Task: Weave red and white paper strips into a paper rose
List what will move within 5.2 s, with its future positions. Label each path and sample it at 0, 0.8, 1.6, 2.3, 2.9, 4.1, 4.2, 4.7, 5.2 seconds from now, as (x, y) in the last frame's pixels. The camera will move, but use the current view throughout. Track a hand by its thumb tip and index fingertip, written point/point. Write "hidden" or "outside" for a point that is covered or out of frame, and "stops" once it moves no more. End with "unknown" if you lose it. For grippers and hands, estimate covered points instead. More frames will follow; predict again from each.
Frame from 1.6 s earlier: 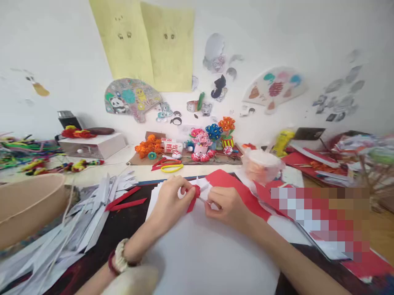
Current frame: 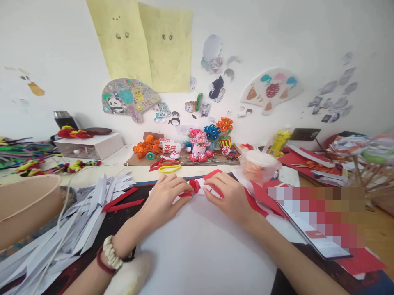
red and white woven paper rose: (195, 187) (196, 188) (195, 193) (195, 191) (195, 197) (196, 189) stops
left hand: (193, 196)/(193, 194) (196, 198)/(198, 198) (196, 210)/(192, 220) (195, 195)/(194, 206) (192, 191)/(195, 198) (199, 207)/(199, 203) (198, 203)/(198, 203) (197, 190)/(189, 193) (195, 189)/(191, 199)
right hand: (207, 188)/(206, 189) (204, 195)/(201, 196) (204, 206)/(205, 216) (197, 201)/(209, 205) (200, 203)/(203, 210) (203, 194)/(208, 203) (203, 194)/(209, 204) (203, 195)/(211, 206) (203, 202)/(212, 216)

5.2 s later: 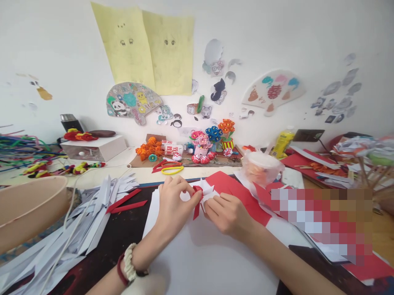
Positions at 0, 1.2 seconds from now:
left hand: (198, 190)/(194, 201) (197, 188)/(197, 191)
right hand: (206, 204)/(215, 218) (205, 198)/(213, 209)

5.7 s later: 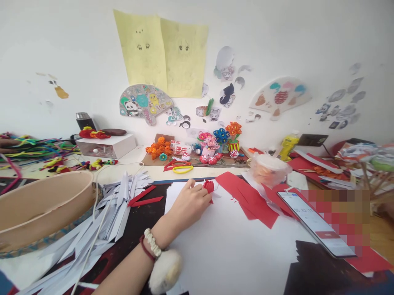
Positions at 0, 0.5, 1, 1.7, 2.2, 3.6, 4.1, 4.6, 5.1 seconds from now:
left hand: (210, 200)/(206, 204) (210, 200)/(208, 202) (210, 196)/(208, 198) (210, 194)/(208, 196) (202, 192)/(205, 199) (211, 191)/(208, 196) (212, 188)/(208, 196) (205, 184)/(205, 193) (204, 182)/(202, 191)

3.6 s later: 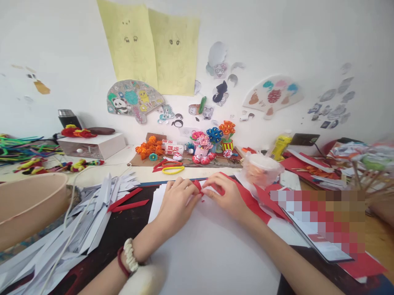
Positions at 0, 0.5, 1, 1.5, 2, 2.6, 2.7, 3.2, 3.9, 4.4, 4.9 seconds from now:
red and white woven paper rose: (198, 188) (199, 189) (196, 193) (196, 193) (194, 192) (197, 189) (196, 189) (193, 191) (196, 193) (199, 196) (200, 199)
left hand: (200, 195)/(197, 200) (201, 191)/(197, 200) (194, 187)/(193, 197) (192, 185)/(191, 195) (190, 185)/(190, 194) (195, 198)/(199, 197) (201, 207)/(204, 204) (193, 193)/(191, 189) (199, 198)/(195, 191) (198, 194)/(197, 195) (199, 197)/(199, 198)
right hand: (203, 190)/(206, 192) (202, 197)/(205, 202) (204, 198)/(207, 207) (206, 199)/(210, 209) (206, 200)/(212, 209) (206, 194)/(205, 200) (205, 195)/(203, 198) (203, 194)/(198, 195) (202, 193)/(198, 191) (199, 197)/(198, 189) (199, 202)/(198, 191)

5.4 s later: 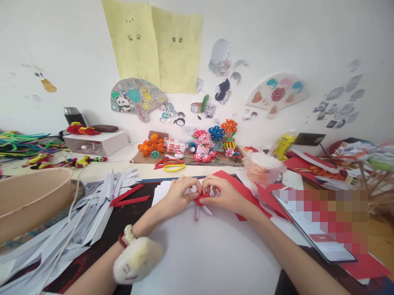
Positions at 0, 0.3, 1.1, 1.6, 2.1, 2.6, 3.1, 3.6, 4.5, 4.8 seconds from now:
left hand: (199, 194)/(199, 197) (197, 194)/(198, 197) (201, 195)/(201, 197) (201, 195)/(198, 198) (206, 205)/(201, 203) (201, 202)/(196, 202) (199, 200)/(198, 201) (202, 202)/(200, 202) stops
right hand: (197, 201)/(203, 199) (197, 200)/(200, 202) (198, 201)/(203, 203) (203, 200)/(203, 202) (202, 201)/(204, 202) (203, 199)/(204, 203) (203, 198)/(205, 202) (201, 205)/(204, 204) (202, 198)/(203, 187) (204, 190)/(206, 183)

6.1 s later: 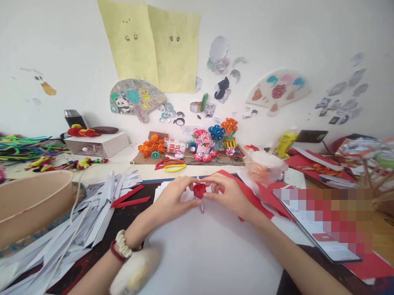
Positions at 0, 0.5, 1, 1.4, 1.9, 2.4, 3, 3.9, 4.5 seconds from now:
left hand: (202, 202)/(202, 185) (201, 193)/(203, 188) (203, 196)/(199, 186) (199, 196)/(198, 186) (202, 196)/(201, 186) (201, 196)/(202, 182) (201, 199)/(203, 185) (201, 200)/(203, 185) (204, 198)/(199, 195)
right hand: (202, 194)/(200, 182) (204, 193)/(200, 185) (206, 192)/(200, 189) (203, 196)/(198, 187) (207, 187)/(203, 186) (205, 191)/(205, 191) (205, 199)/(204, 200) (204, 196)/(209, 189) (203, 202)/(212, 209)

